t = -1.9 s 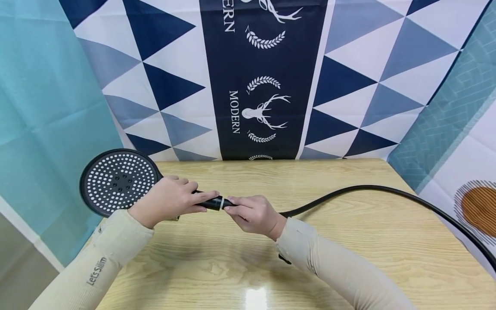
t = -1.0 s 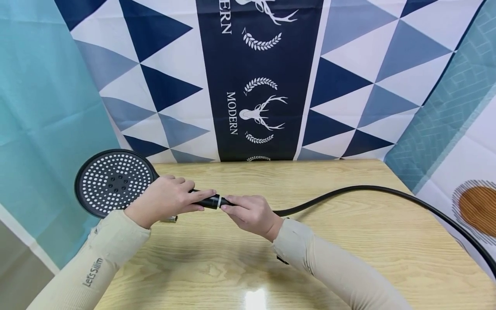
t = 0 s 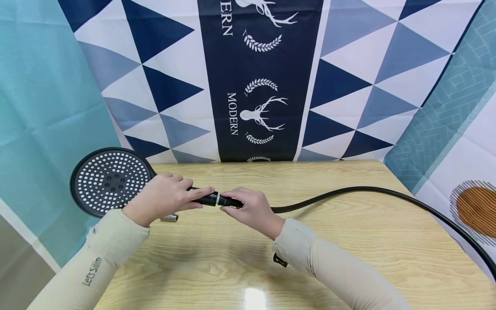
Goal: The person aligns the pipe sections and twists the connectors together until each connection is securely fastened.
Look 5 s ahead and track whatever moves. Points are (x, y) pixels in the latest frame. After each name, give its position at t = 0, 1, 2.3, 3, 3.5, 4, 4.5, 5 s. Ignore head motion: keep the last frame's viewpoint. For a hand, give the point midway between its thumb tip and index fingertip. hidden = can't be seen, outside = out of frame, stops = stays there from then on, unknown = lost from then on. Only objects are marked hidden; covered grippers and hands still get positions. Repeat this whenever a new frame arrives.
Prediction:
black handheld shower head: (136, 187) (137, 189) (134, 190) (134, 190) (136, 190) (136, 190) (142, 188) (151, 192)
black flexible shower hose: (434, 211) (433, 212) (430, 210) (430, 212) (430, 214) (434, 209) (426, 206) (424, 206)
right hand: (229, 203) (226, 204) (228, 208) (228, 207) (227, 208) (226, 205) (230, 205) (239, 206)

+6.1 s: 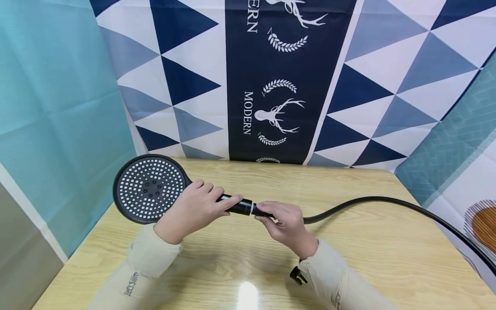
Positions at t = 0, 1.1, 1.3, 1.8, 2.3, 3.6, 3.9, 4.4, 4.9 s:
black flexible shower hose: (443, 222) (456, 229) (456, 230) (456, 231) (459, 230) stops

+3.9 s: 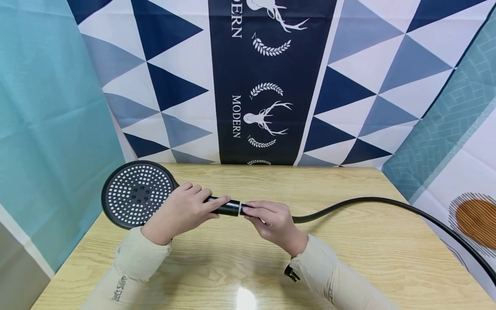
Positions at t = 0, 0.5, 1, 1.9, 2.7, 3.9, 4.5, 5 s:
black handheld shower head: (162, 198) (159, 197) (163, 199) (163, 193) (159, 194) (154, 226) stops
black flexible shower hose: (432, 219) (430, 217) (431, 219) (433, 219) (437, 222) (427, 219) (422, 216) (418, 212)
left hand: (230, 207) (229, 206) (230, 207) (229, 204) (225, 207) (212, 232) (209, 221) (209, 228)
right hand: (251, 212) (248, 211) (250, 214) (247, 209) (245, 214) (228, 234) (227, 222) (228, 227)

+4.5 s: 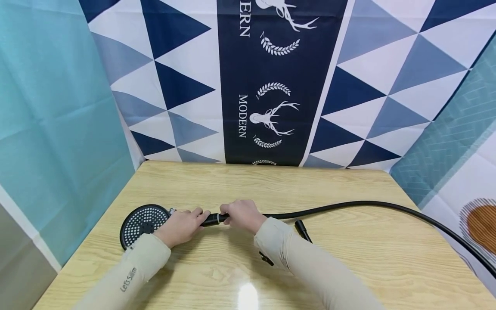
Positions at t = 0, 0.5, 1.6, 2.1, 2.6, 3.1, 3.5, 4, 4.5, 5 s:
black handheld shower head: (157, 222) (164, 222) (143, 230) (145, 232) (144, 223) (158, 234) stops
black flexible shower hose: (434, 221) (430, 218) (430, 224) (427, 222) (424, 221) (430, 224) stops
chrome valve fitting: (173, 211) (173, 211) (173, 211) (173, 211) (173, 211) (173, 211) (173, 211) (173, 216) (176, 217) (180, 219)
left hand: (214, 221) (214, 228) (215, 231) (211, 232) (205, 226) (189, 199) (184, 210) (181, 217) unknown
right hand: (232, 222) (232, 228) (233, 234) (231, 231) (228, 229) (271, 211) (310, 224) (321, 227) (316, 232) (313, 236)

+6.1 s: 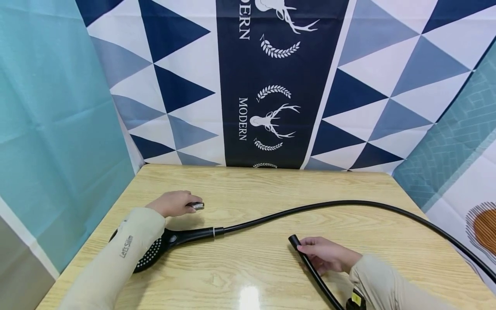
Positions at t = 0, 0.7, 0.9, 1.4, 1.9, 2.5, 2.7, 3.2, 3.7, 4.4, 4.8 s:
black flexible shower hose: (435, 227) (434, 230) (435, 232) (439, 235) stops
chrome valve fitting: (195, 206) (227, 221) (237, 224) (237, 231) (247, 239) (252, 241) (253, 241) (252, 245) (253, 244) (252, 236) (256, 225)
left hand: (207, 209) (237, 220) (247, 225) (248, 233) (256, 242) (260, 242) (261, 243) (263, 246) (264, 247) (262, 240) (267, 231)
right hand: (302, 250) (296, 247) (293, 242) (291, 244) (282, 255) (277, 255) (276, 253) (274, 256) (275, 257) (277, 252) (281, 244)

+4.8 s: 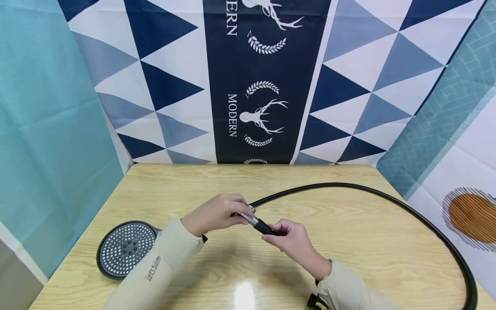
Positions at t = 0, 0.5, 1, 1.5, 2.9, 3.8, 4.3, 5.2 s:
black flexible shower hose: (421, 218) (421, 216) (418, 214) stops
left hand: (259, 223) (259, 219) (256, 218) (250, 216) stops
right hand: (273, 236) (274, 231) (269, 228) (263, 227) (261, 228) (262, 230) (262, 228) (260, 225)

